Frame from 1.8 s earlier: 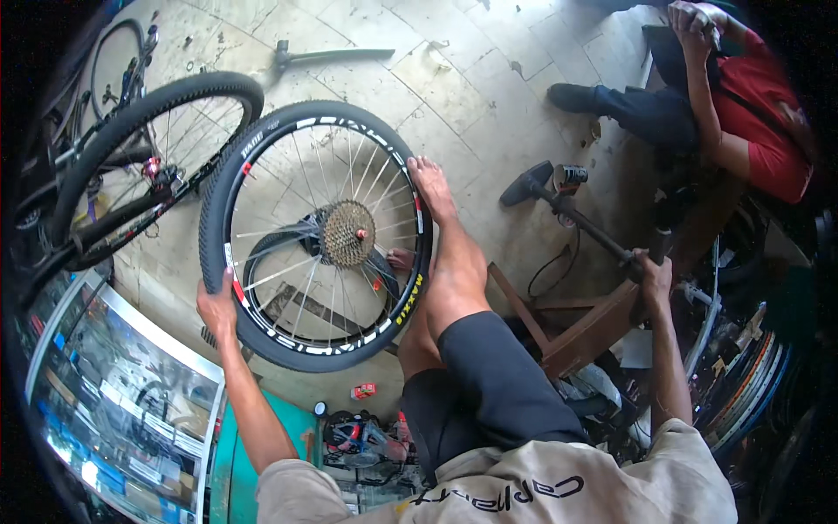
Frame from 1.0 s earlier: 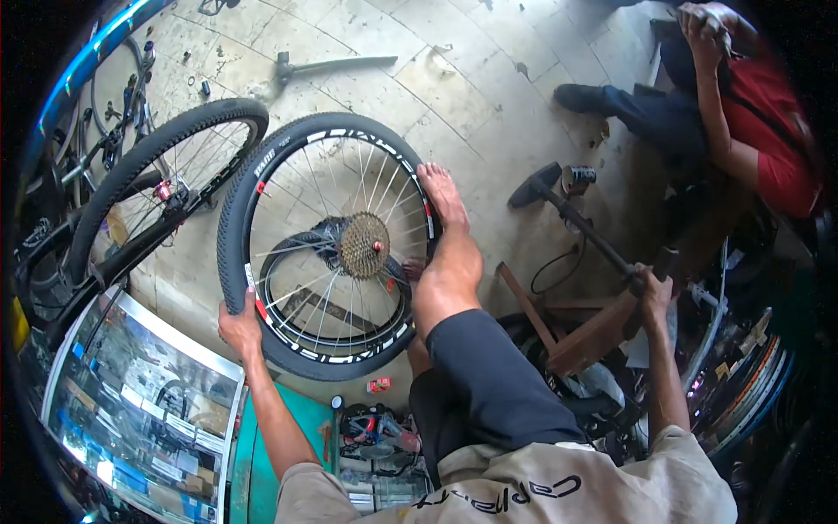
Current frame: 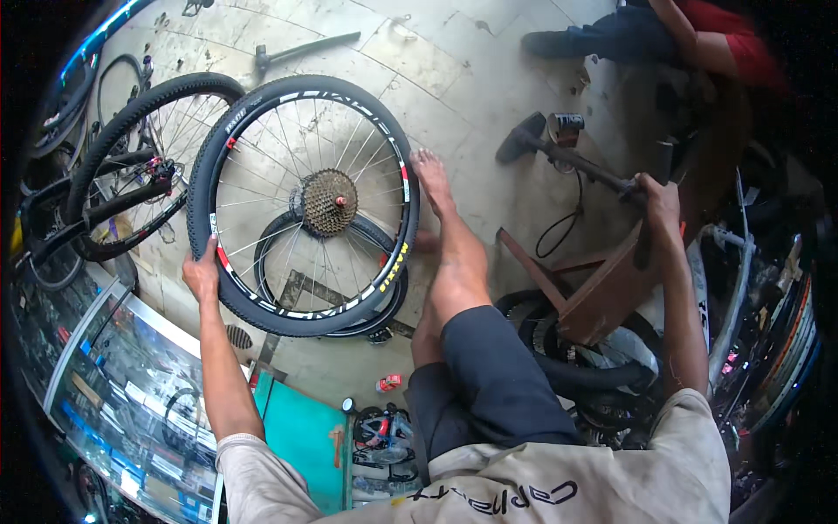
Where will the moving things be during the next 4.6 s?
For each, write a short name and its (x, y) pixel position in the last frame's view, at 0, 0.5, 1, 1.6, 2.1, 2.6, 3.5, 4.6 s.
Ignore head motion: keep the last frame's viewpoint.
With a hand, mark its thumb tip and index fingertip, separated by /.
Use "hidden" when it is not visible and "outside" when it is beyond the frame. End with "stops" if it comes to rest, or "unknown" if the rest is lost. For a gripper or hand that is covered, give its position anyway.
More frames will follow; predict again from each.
black floor pump: (592, 170) (587, 167) (588, 164) (584, 165) (585, 163) (578, 156) (577, 157) (558, 141)
left hand: (212, 236)/(202, 249) (214, 243)/(203, 253) (209, 248)/(218, 260) (210, 241)/(214, 264) (210, 244)/(215, 269) (214, 246)/(219, 267) stops
right hand: (641, 174)/(637, 183) (641, 170)/(638, 184) (638, 169)/(639, 183) (634, 170)/(636, 183) (638, 173)/(640, 181) (632, 165)/(636, 179) (622, 170)/(622, 184) (596, 149)/(604, 167)

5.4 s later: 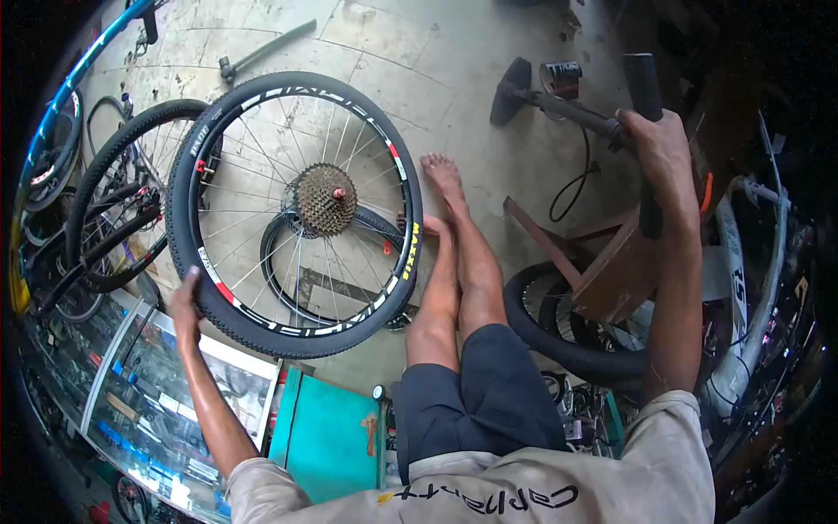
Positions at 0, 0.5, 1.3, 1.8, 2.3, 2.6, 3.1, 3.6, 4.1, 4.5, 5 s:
bicycle wheel with Maxxis tire and cassette: (302, 210) (311, 181) (292, 161) (292, 162) (283, 174) stops
black floor pump: (580, 115) (594, 118) (573, 115) (549, 107) (540, 89) (525, 90) (522, 86) (525, 88) (502, 70) (503, 63) (490, 57)
left hand: (190, 261)/(198, 268) (219, 253)/(202, 233) (187, 211)/(185, 207) (188, 202)/(178, 199) (188, 223)/(182, 207) (185, 217)/(180, 205) (184, 214)/(179, 204) (184, 215)/(178, 204) (186, 221)/(179, 210) (183, 220)/(179, 210) (185, 225)/(182, 217)
right hand: (625, 115)/(633, 138) (629, 121)/(639, 137) (627, 127)/(639, 147) (590, 115)/(607, 130) (585, 100)/(604, 116) (553, 107)/(579, 117) (558, 105)/(579, 115) (569, 110)/(587, 118) (550, 105)/(569, 104) (552, 111)/(563, 103) (543, 105)/(554, 99)

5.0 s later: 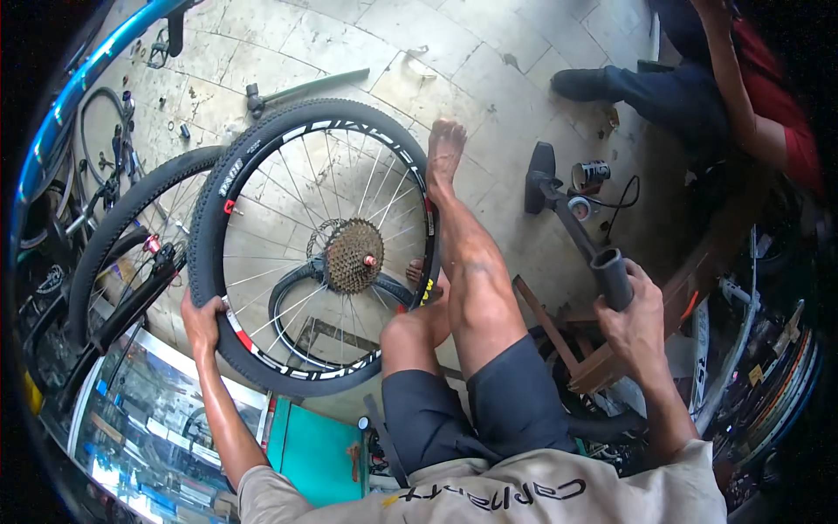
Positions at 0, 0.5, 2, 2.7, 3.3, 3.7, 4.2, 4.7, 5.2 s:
black floor pump: (576, 229) (571, 235) (569, 244) (579, 242) (578, 247) (580, 256) (567, 264) (565, 265) (575, 249)
left hand: (216, 301)/(208, 287) (221, 296)/(213, 289) (219, 293)/(209, 281) (236, 308)/(217, 293) (232, 299)/(217, 288) (222, 283)/(213, 279) stops
right hand: (608, 301)/(614, 288) (593, 291)/(603, 284) (586, 302)/(597, 289) (594, 294)/(604, 285) (598, 299)/(604, 281) (596, 304)/(606, 292) (575, 315)/(587, 301) (568, 324)/(579, 300) (584, 327)/(595, 298)

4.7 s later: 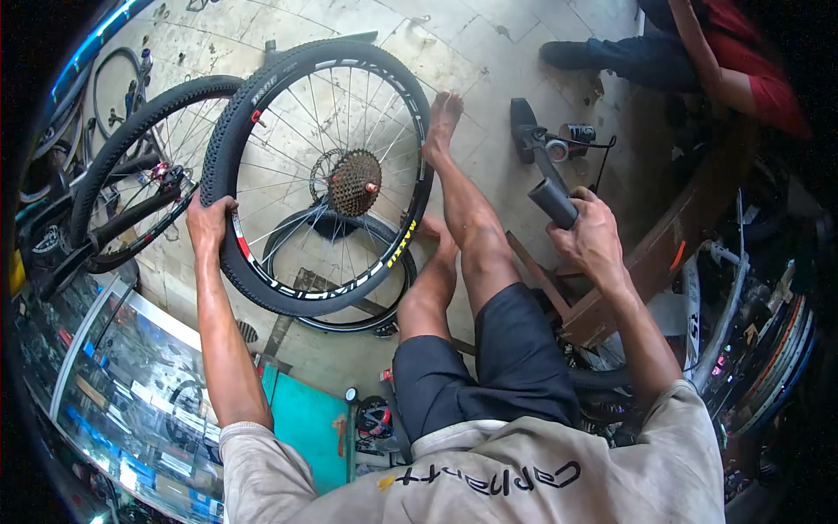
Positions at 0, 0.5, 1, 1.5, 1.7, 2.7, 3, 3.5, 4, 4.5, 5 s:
black floor pump: (547, 173) (555, 162) (553, 157) (554, 167) (550, 172) (552, 152) (552, 150) (552, 154) (533, 141) (548, 151) (551, 156)
left hand: (228, 202)/(216, 195) (226, 203)/(216, 196) (230, 213)/(214, 202) (230, 198)/(201, 180) (228, 188)/(199, 170) (225, 185)/(199, 167) (227, 190)/(202, 171) (249, 257)/(227, 244) (239, 243)/(205, 234) (233, 239)/(204, 228) (229, 233)/(202, 219)
right hand: (554, 226)/(563, 209) (570, 230)/(578, 207) (573, 225)/(579, 206) (566, 221)/(574, 205) (557, 234)/(565, 212) (586, 211)/(592, 201) (585, 206)/(595, 198) (583, 200)/(590, 194) (561, 193)/(572, 188) (581, 201)/(585, 192) (576, 198)/(583, 183)

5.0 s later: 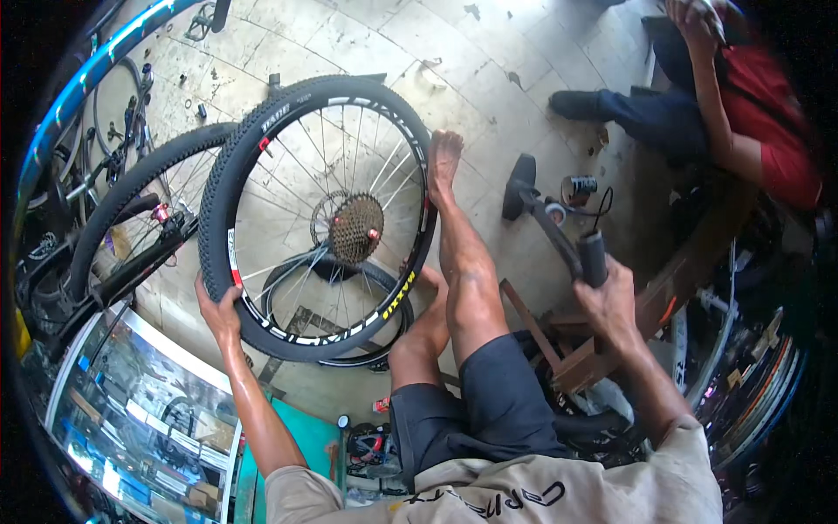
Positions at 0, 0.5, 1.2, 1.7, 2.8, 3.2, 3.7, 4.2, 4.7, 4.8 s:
bicycle wheel with Maxxis tire and cassette: (327, 221) (327, 225) (327, 228) (327, 230) (325, 239) (324, 237) (328, 238) (325, 235) stops
black floor pump: (558, 238) (556, 254) (557, 263) (548, 258) (559, 244) (556, 250) (554, 250) (554, 251) (552, 230) (545, 228)
left hand: (234, 288)/(205, 269) (224, 283)/(215, 274) (228, 290)/(220, 281) (228, 287)/(221, 281) (219, 261)/(214, 270) (222, 248)/(211, 251) (225, 250)/(211, 252) (223, 255)/(212, 257) (222, 259)/(215, 266) (223, 259)/(215, 267)
right hand: (578, 284)/(585, 266) (571, 288)/(584, 287) (567, 286)/(579, 284) (557, 290)/(569, 283) (594, 264)/(603, 274) (592, 269)/(601, 274) (592, 271)/(603, 277) (582, 281)/(591, 282) (584, 266)/(590, 265) (578, 269)/(583, 266)

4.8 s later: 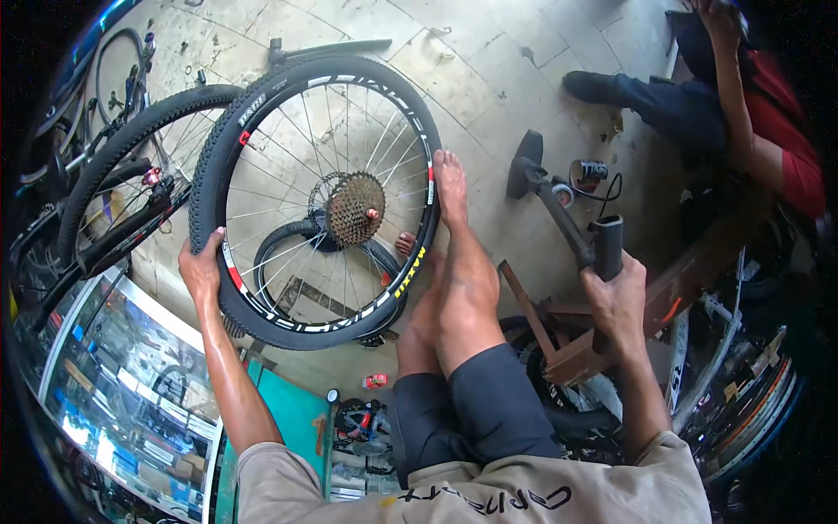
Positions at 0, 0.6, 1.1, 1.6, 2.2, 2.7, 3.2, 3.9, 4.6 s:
black floor pump: (564, 223) (569, 235) (572, 246) (578, 232) (577, 247) (571, 245) (567, 229) (558, 213) (570, 239)
left hand: (218, 230)/(210, 237) (221, 225)/(208, 232) (223, 237)/(211, 241) (223, 238)/(213, 240) (224, 231)/(212, 233) (225, 235)/(214, 236) (224, 243)/(215, 247) (219, 238)/(207, 242) (228, 219)/(198, 218)
right hand: (594, 270)/(599, 266) (589, 261)/(600, 267) (591, 274)/(602, 275) (597, 271)/(607, 268) (603, 273)/(611, 275) (592, 280)/(603, 270) (589, 269)/(598, 268) (580, 270)/(586, 255) (589, 265)/(595, 267)

